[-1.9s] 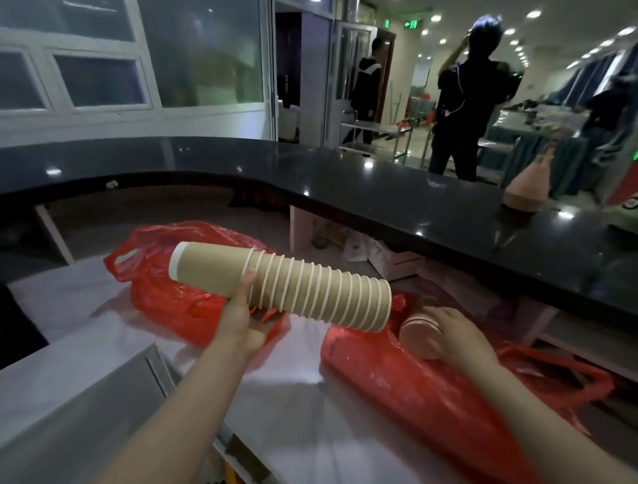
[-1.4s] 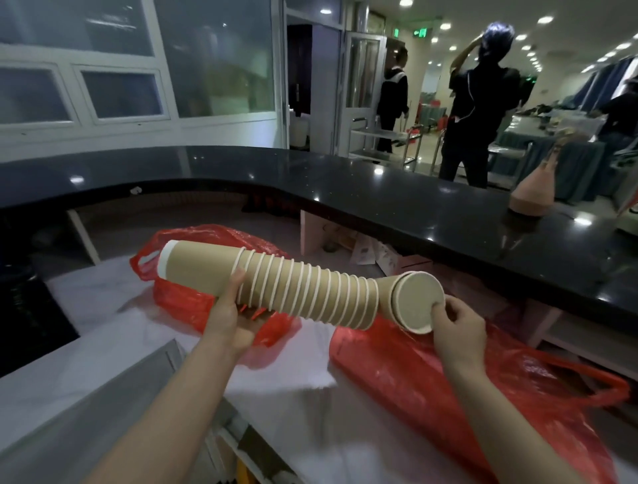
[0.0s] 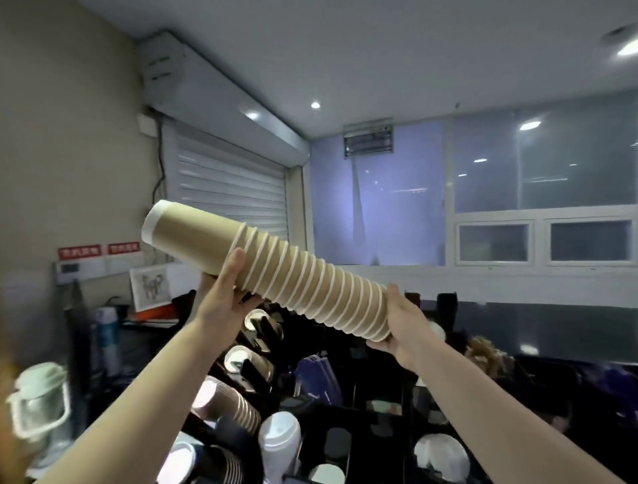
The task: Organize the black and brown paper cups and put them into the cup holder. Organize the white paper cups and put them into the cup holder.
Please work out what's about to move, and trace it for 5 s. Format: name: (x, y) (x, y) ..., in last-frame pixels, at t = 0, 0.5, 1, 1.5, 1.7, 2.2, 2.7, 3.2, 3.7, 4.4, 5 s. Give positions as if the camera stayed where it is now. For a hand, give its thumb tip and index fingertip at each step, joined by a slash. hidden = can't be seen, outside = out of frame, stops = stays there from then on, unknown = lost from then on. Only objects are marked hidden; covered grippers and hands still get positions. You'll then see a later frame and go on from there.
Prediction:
tall stack of brown paper cups: (269, 267) (206, 246) (202, 259) (217, 261) (225, 277) (206, 278) (217, 288) hidden hidden hidden hidden
left hand: (241, 254)/(244, 244) (193, 228)/(180, 221) (204, 254)/(195, 236) (220, 268)/(218, 238) (232, 289)/(232, 259) (229, 298)/(222, 266) (292, 400)/(303, 345) outside unknown
right hand: (391, 285)/(376, 293) (282, 291)/(274, 295) (258, 308)/(261, 307) (263, 312)/(258, 312) (264, 314)/(260, 313) (225, 304)/(237, 274) (301, 394)/(311, 354) unknown

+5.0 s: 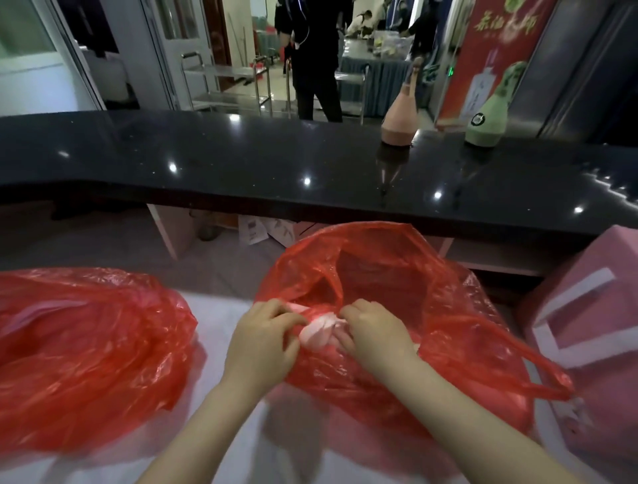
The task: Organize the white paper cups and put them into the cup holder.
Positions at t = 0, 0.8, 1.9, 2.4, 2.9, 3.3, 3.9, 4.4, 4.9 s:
red plastic bag: (399, 324) (409, 385) (347, 312) (365, 330) (390, 340) (376, 335) (372, 358) (386, 351) (411, 344)
tall stack of white paper cups: (384, 354) (368, 365) (462, 244) (485, 249) (489, 250) (486, 264) (465, 254) (412, 216) (263, 187)
left hand: (294, 332)/(309, 326) (286, 362)/(288, 334) (348, 284)/(359, 259) (343, 313)/(316, 269) (436, 318)/(426, 264) (488, 319)/(448, 240) (462, 274)/(414, 225) (393, 217)/(348, 182) (290, 206)/(211, 167)
right hand: (336, 327)/(338, 316) (329, 377)/(329, 339) (445, 246)/(480, 197) (494, 257)/(483, 225) (488, 265)/(475, 232) (428, 369)/(439, 303) (434, 373)/(440, 325) (422, 319)/(422, 298) (355, 300)/(352, 282)

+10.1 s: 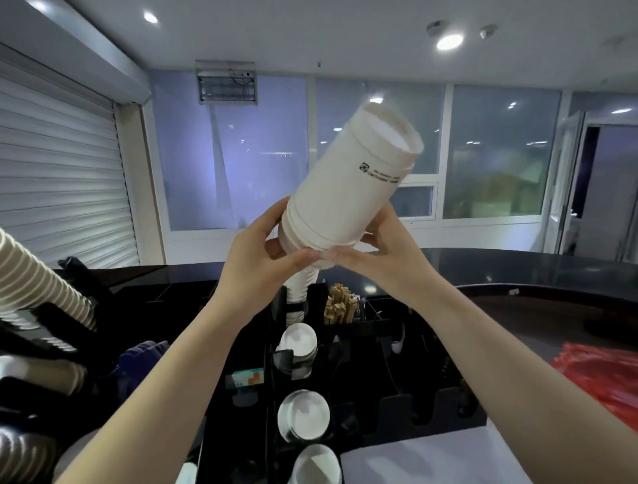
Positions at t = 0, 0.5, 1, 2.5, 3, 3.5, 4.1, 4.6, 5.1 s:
tall stack of white paper cups: (299, 279) (299, 279) (299, 279) (295, 243) (299, 241) (293, 281) (285, 269) stops
short stack of white paper cups: (349, 185) (323, 287) (307, 312) (301, 335) stops
short stack of white paper cups: hidden hidden hidden hidden hidden (308, 221) (333, 213) (331, 309) (322, 375)
left hand: (318, 256)/(305, 198) (301, 340)/(299, 283) (280, 349)/(292, 326) (294, 292)/(279, 255) (299, 293)/(289, 267) (294, 282)/(298, 261) (299, 248)/(285, 211) (287, 349)/(264, 291) (285, 404)/(281, 356)
right hand: (324, 252)/(344, 198) (323, 311)/(328, 268) (304, 328)/(318, 276) (297, 284)/(311, 246) (292, 292)/(302, 261) (287, 275)/(304, 245) (295, 269)/(315, 224) (306, 352)/(313, 302) (315, 420)/(339, 344)

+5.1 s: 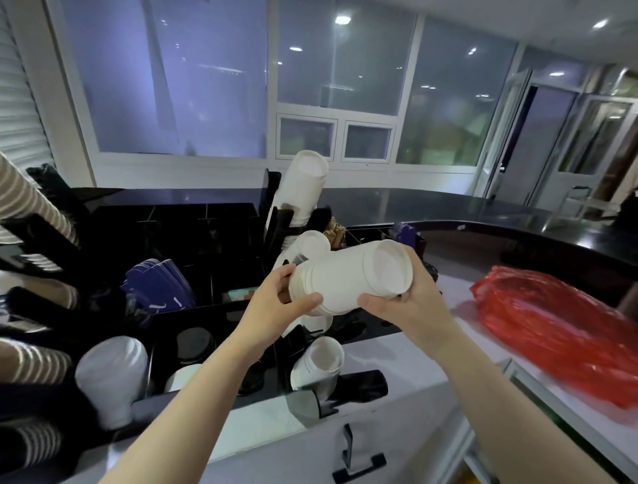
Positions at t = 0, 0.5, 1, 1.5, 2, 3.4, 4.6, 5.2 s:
short stack of white paper cups: (349, 277) (337, 285) (317, 305) stops
short stack of white paper cups: hidden hidden hidden hidden hidden hidden (377, 362) (353, 359)
left hand: (322, 299)/(301, 267) (306, 312)/(294, 291) (272, 313)/(275, 296) (274, 300)/(280, 277) (263, 231)/(253, 199) (302, 211)/(295, 177) (281, 365)/(291, 351) (326, 375)/(325, 336)
right hand: (358, 304)/(373, 250) (340, 295)/(354, 246) (318, 324)/(332, 281) (329, 298)/(340, 264) (313, 219)/(331, 185) (298, 211)/(306, 182) (381, 374)/(398, 324) (346, 378)/(372, 333)

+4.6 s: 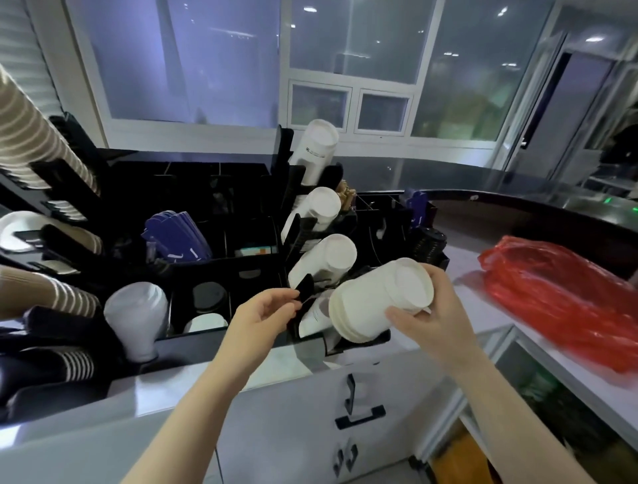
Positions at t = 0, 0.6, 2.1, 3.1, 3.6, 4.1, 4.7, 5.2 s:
short stack of white paper cups: (381, 299) (358, 305) (326, 319) (339, 298) stops
left hand: (291, 306)/(300, 294) (332, 319)/(333, 286) (275, 339)/(283, 313) (280, 213)/(287, 183) (313, 172)/(293, 148) (315, 168)/(298, 152) (311, 165)/(303, 143) (318, 143)/(312, 136)
right hand: (385, 312)/(403, 269) (351, 322)/(378, 282) (334, 334)/(337, 289) (346, 189)/(346, 175) (307, 171)/(316, 140) (308, 176)/(317, 138) (308, 176)/(313, 140) (308, 165)/(317, 134)

